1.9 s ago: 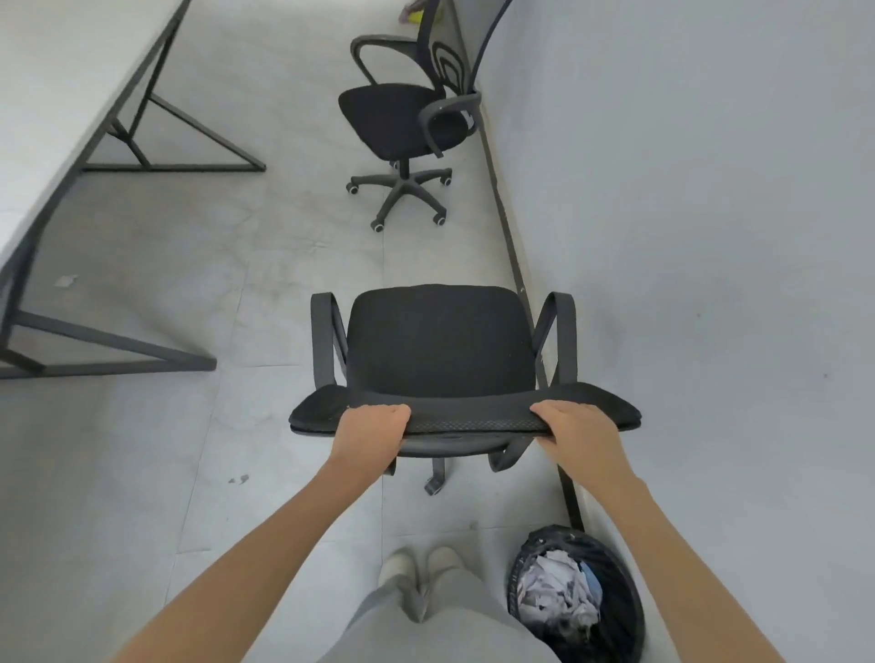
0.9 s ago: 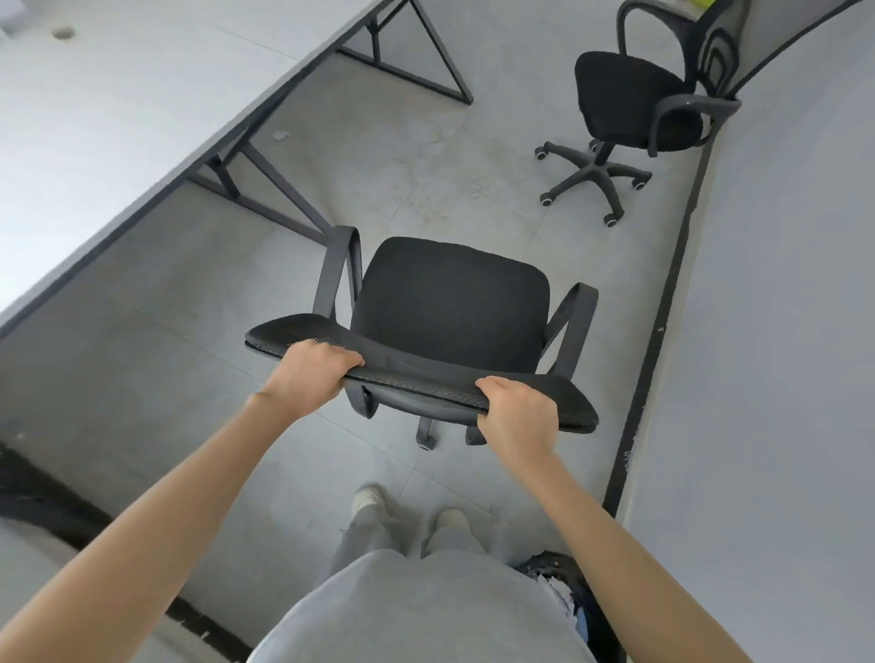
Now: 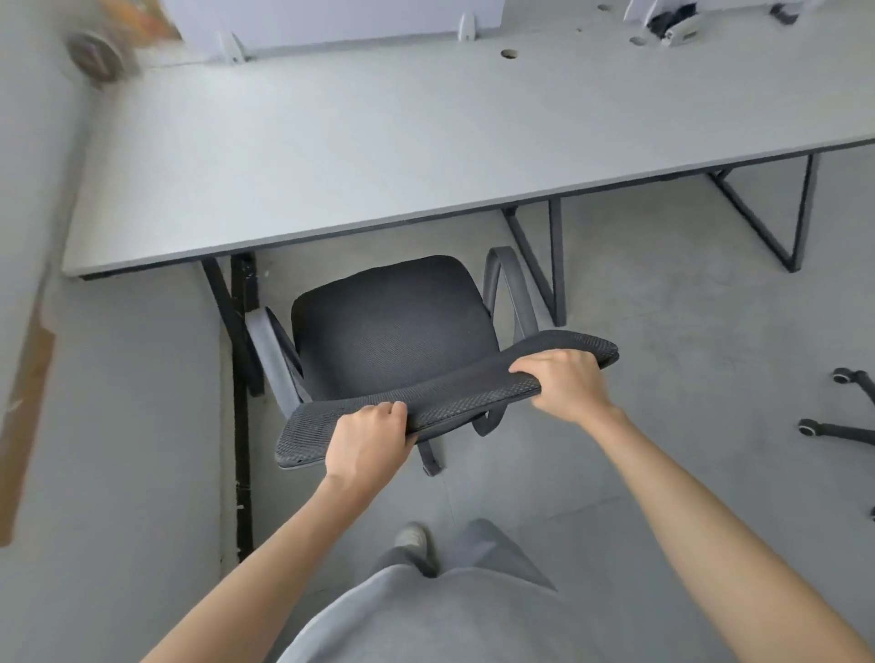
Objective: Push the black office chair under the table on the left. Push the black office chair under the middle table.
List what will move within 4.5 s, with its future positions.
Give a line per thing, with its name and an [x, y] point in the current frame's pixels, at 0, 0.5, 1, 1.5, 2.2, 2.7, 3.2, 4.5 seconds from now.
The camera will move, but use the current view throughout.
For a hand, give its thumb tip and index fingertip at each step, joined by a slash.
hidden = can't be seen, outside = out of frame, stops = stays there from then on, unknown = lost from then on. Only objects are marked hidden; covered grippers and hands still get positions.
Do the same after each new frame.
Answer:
black mesh office chair with black base: [403, 358] [341, 284] [274, 273] [259, 277] [357, 308] stops
black mesh office chair with black base: [845, 417] [845, 417] [845, 417] [845, 417] [845, 417] [845, 417] [845, 417] outside
left hand: [399, 464]/[386, 446] [323, 334]/[312, 333] [221, 322]/[215, 315] [216, 314]/[219, 304] [389, 353]/[410, 349] [685, 411]/[714, 424] outside outside
right hand: [534, 387]/[511, 368] [428, 282]/[406, 273] [354, 286]/[348, 282] [333, 276]/[321, 263] [474, 455]/[482, 431] [704, 604]/[725, 590] outside outside

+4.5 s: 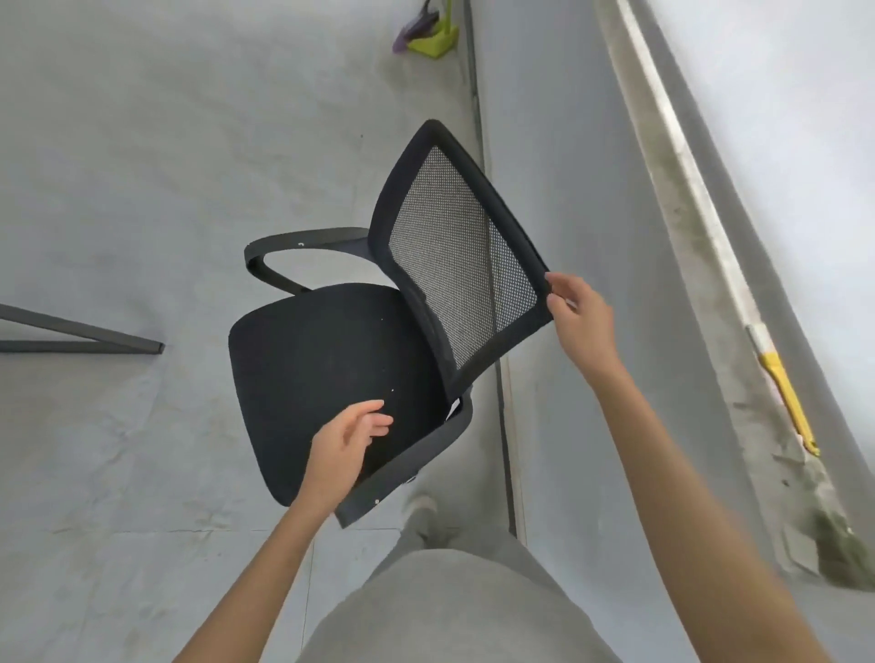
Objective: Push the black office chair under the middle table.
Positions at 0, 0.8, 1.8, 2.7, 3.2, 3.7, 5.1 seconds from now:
black mesh office chair with black base: [376, 349] [394, 331] [300, 472] [268, 485] [176, 560] outside outside
left hand: [367, 415]/[387, 405] [542, 335]/[492, 301] [352, 610]/[332, 584] [178, 626]/[191, 607] outside outside outside
right hand: [553, 297]/[543, 277] [532, 281]/[522, 302] [446, 480]/[430, 465] [362, 571]/[351, 556] [293, 594]/[277, 580] [287, 600]/[263, 608] outside

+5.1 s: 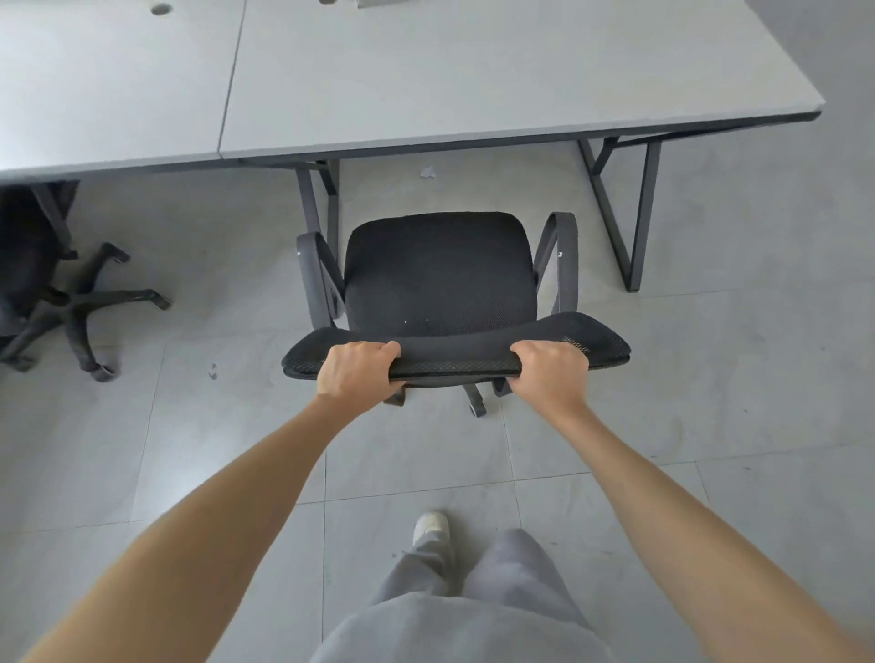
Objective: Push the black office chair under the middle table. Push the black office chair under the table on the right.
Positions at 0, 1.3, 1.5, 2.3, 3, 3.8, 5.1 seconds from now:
black mesh office chair with black base: [444, 303] [458, 153] [464, 147] [460, 239] stops
left hand: [399, 370]/[391, 354] [428, 173]/[409, 186] [428, 178]/[409, 185] [735, 236]/[751, 250] outside outside outside
right hand: [520, 386]/[526, 379] [458, 196]/[474, 198] [461, 193]/[474, 198] [743, 431]/[754, 408] outside outside outside

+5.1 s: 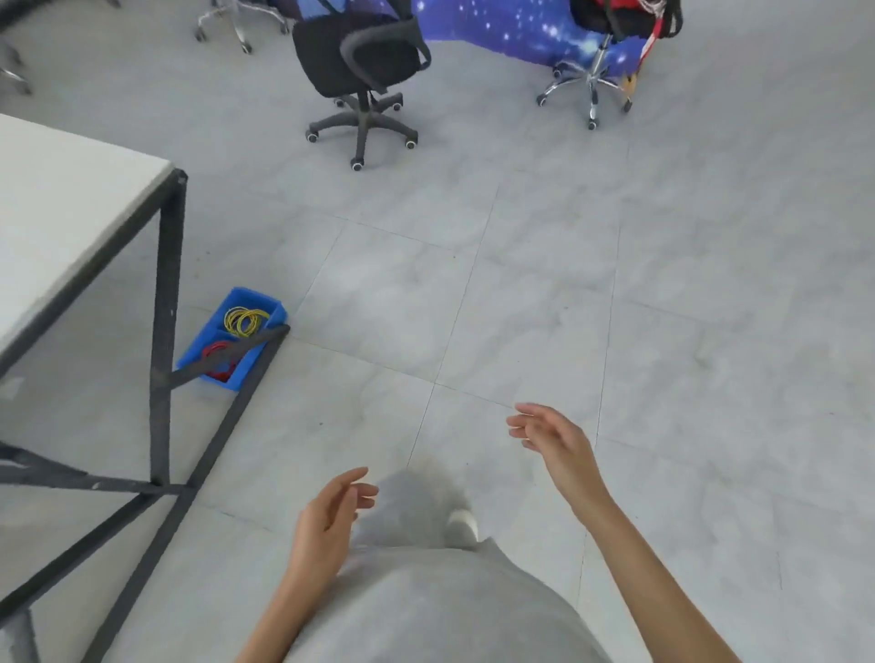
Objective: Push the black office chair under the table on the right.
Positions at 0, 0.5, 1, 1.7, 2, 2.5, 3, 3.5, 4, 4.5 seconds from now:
black mesh office chair with black base: [358, 62] [358, 62] [358, 62] [358, 62] [358, 62] [358, 62] [361, 59] [360, 74] [337, 70] [297, 79]
left hand: [347, 491]/[370, 475] [380, 189]/[395, 172] [409, 71]/[421, 58] outside outside outside outside outside outside outside
right hand: [530, 427]/[513, 411] [496, 236]/[483, 223] [493, 84]/[485, 72] outside outside outside outside outside outside outside

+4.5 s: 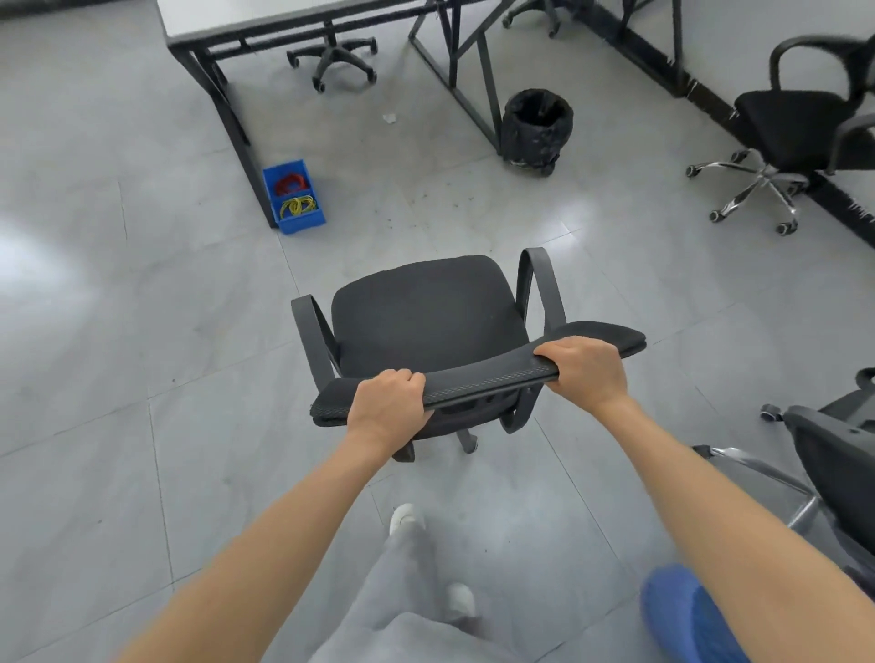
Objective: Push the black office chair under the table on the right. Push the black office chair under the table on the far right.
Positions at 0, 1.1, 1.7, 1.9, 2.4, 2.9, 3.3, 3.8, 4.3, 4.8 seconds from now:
black mesh office chair with black base: [437, 349] [413, 207] [399, 151] [396, 140] [394, 126] [392, 122] [388, 112] stops
left hand: [428, 408]/[410, 399] [412, 141]/[402, 133] [369, 59]/[360, 51] [362, 38]/[354, 34] [354, 1]/[349, 0] outside outside [526, 11]/[538, 9] [653, 45]/[663, 48] outside
right hand: [549, 379]/[543, 366] [493, 119]/[490, 112] [442, 51]/[439, 40] [431, 35]/[430, 23] [421, 14]/outside outside outside [491, 113]/[503, 105] [713, 100]/[724, 97] [850, 130]/[868, 115]

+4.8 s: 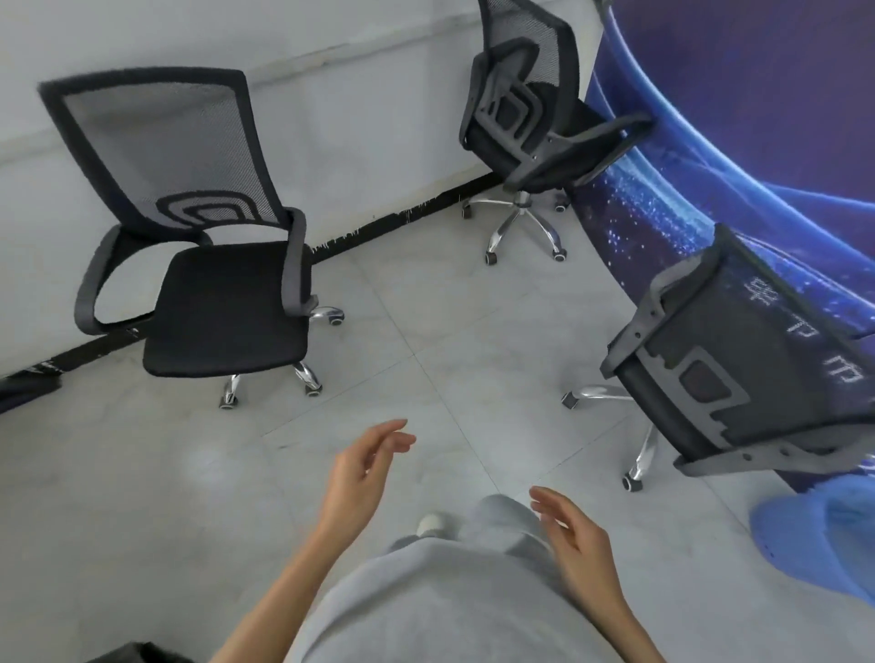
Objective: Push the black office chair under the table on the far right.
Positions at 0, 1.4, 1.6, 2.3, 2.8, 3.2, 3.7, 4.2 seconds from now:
black mesh office chair with chrome base: [219, 280] [221, 293] [221, 306] [235, 311] [233, 315] [251, 317] [280, 332] [255, 364]
left hand: [389, 439]/[410, 426] [234, 53]/[196, 64] [219, 75]/[186, 78] [274, 144]/[255, 149] [245, 153]/[247, 165] [295, 145]/[289, 134] [289, 135]/[287, 144] [267, 183]/[267, 194]
right hand: [542, 518]/[527, 495] [282, 43]/[267, 34] [248, 33]/[235, 31] [229, 90]/[201, 94] [237, 119]/[229, 131] [237, 109]/[230, 118] [227, 111]/[228, 120] [221, 146]/[217, 153]

